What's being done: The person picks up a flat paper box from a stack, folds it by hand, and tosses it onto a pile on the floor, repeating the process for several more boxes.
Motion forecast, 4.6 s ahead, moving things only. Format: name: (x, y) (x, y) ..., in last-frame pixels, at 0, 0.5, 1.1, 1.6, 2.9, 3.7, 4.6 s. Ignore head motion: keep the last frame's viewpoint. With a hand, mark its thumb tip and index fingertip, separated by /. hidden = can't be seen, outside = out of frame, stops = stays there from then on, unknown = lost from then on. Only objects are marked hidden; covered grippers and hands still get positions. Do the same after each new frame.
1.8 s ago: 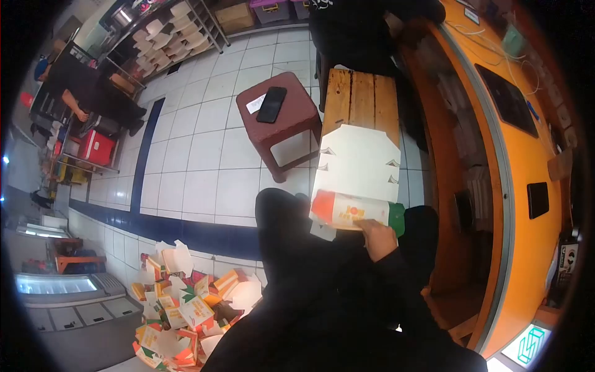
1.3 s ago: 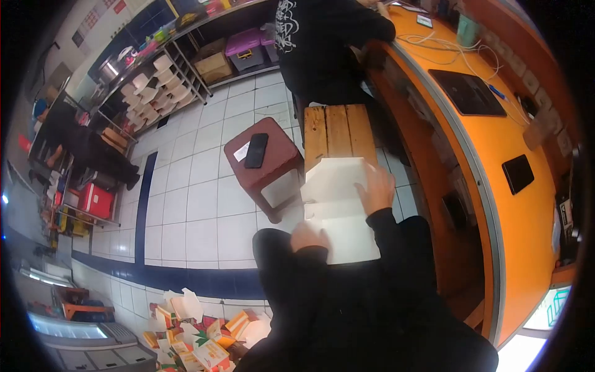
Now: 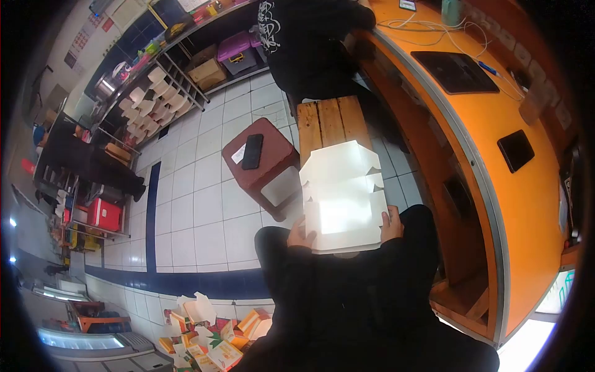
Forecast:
white paper box with orange and green print: (344, 198) (342, 203) (339, 197) (328, 195) (337, 195) (340, 194) (327, 198)
left hand: (311, 230)/(302, 215) (313, 231)/(309, 225) (311, 229)/(303, 221) (303, 227)/(296, 218) (358, 205)/(357, 205) (369, 219)/(369, 213) (318, 221)/(322, 210)
right hand: (384, 211)/(388, 206) (376, 220)/(385, 207) (382, 214)/(387, 210) (370, 220)/(383, 211) (374, 230)/(378, 210) (374, 224)/(375, 219) (377, 220)/(379, 216)

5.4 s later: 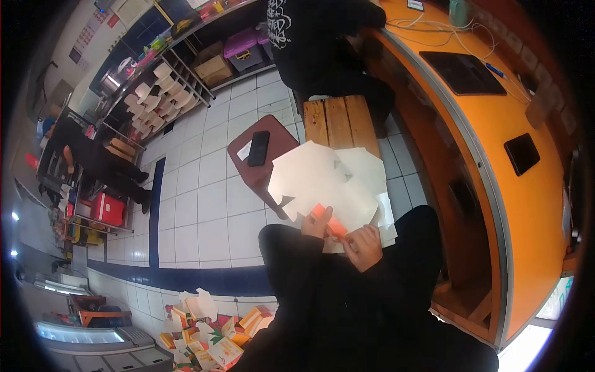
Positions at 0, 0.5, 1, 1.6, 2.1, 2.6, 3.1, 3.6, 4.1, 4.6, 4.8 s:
white paper box with orange and green print: (325, 195) (329, 193) (336, 199) (342, 204) (341, 206) (338, 204) (338, 208) (335, 217) (327, 224) outside outside
left hand: (328, 207)/(327, 208) (333, 208)/(333, 210) (317, 209)/(322, 210) (319, 214)/(317, 215) (323, 216)/(317, 220) (362, 214)/(352, 212) (362, 209)/(360, 218) (357, 208)/(358, 213) (318, 249)/(314, 244) (177, 370)/outside (207, 338)/(199, 341)
right hand: (344, 242)/(348, 237) (352, 235)/(357, 236) (345, 239)/(350, 234) (331, 229)/(333, 225) (356, 204)/(357, 195) (374, 186)/(377, 188) (369, 201)/(372, 202) (366, 215)/(371, 214) (364, 240)/(365, 229) (366, 223)/(365, 201) (372, 215)/(373, 198)

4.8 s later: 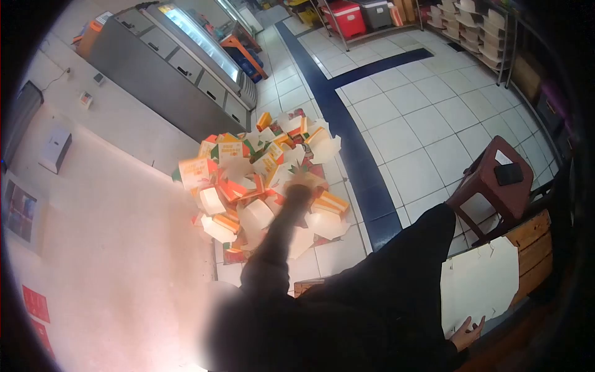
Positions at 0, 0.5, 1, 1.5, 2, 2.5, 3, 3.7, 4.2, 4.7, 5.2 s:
left hand: (313, 174)/(303, 166) (470, 260)/(471, 247) (466, 267)/(477, 258) (474, 257)/(480, 248) (470, 263)/(475, 255) (468, 267)/(474, 253) (458, 272)/(476, 264) (476, 306)/(475, 302) (475, 310)/(475, 308) (465, 317)/(475, 314) (478, 261)/(480, 259)
right hand: (471, 317)/(485, 314) (464, 327)/(475, 332) (465, 330)/(478, 333) (464, 325)/(476, 330) (463, 327)/(470, 331) (473, 327)/(476, 331) (466, 323)/(478, 319) (460, 327)/(480, 324) (461, 328)/(468, 327) stops

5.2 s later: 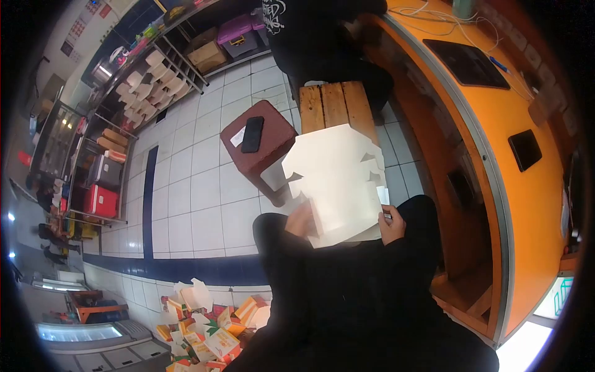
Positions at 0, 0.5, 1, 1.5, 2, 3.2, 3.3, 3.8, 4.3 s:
white paper box with orange and green print: (335, 186) (329, 187) (326, 184) (340, 182) (341, 189) (335, 201) stops
left hand: (306, 203)/(309, 197) (324, 206)/(319, 200) (333, 199)/(323, 193) (328, 201)/(327, 197) (316, 203)/(315, 203) (365, 204)/(354, 205) (370, 200)/(360, 202) (359, 195)/(361, 200) (345, 206)/(344, 200)
right hand: (381, 212)/(383, 205) (379, 211)/(382, 204) (349, 229)/(354, 227) (346, 224)/(351, 221) (334, 222)/(334, 215) (371, 179)/(375, 182) (371, 180)/(375, 182) (366, 184)/(370, 185) (371, 202)/(373, 192)

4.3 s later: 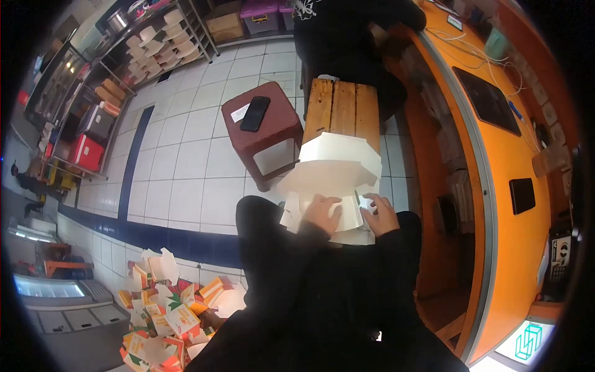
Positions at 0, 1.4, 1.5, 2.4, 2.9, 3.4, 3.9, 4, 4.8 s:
white paper box with orange and green print: (340, 153) (340, 153) (340, 153) (338, 190) (339, 189) (335, 186) (338, 187) (338, 188) (324, 186)
left hand: (338, 206)/(337, 200) (288, 198)/(276, 189) (299, 199)/(289, 194) (311, 220)/(318, 200) (349, 208)/(341, 198) (347, 194)/(346, 195) (361, 209)/(361, 201) (361, 210)/(360, 200) (306, 199)/(313, 198)
right hand: (364, 208)/(368, 198) (368, 213)/(382, 198) (369, 213)/(382, 199) (353, 225)/(364, 200) (366, 225)/(367, 202) (367, 225)/(377, 216) (367, 221)/(369, 217) (366, 219)/(368, 216) (369, 214)/(371, 209)

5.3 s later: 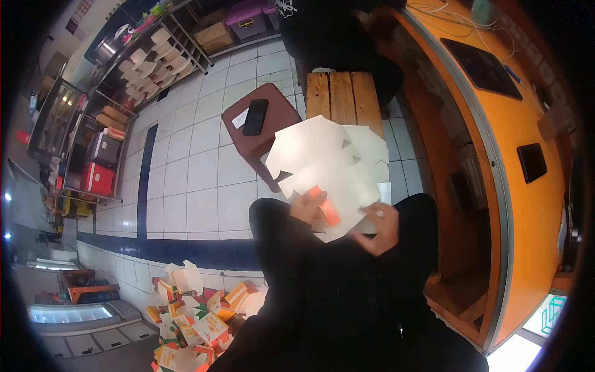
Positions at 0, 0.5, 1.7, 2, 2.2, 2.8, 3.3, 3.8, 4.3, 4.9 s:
white paper box with orange and green print: (324, 177) (333, 173) (351, 193) (350, 184) (346, 183) (335, 188) (332, 196) (168, 240) hidden hidden
left hand: (323, 194)/(318, 190) (337, 197)/(331, 192) (330, 203)/(326, 205) (321, 198)/(315, 198) (335, 193)/(327, 188) (359, 190)/(362, 196) (328, 217)/(325, 207) (189, 279)/(185, 274) (234, 249)/(220, 244) (312, 204)/(301, 196)
right hand: (361, 223)/(366, 209) (353, 220)/(356, 221) (328, 212)/(330, 197) (382, 174)/(388, 166) (379, 166)/(383, 167) (365, 183)/(371, 186) (364, 220)/(366, 204) (356, 208)/(357, 180) (377, 193)/(385, 178) (386, 199)/(393, 197)

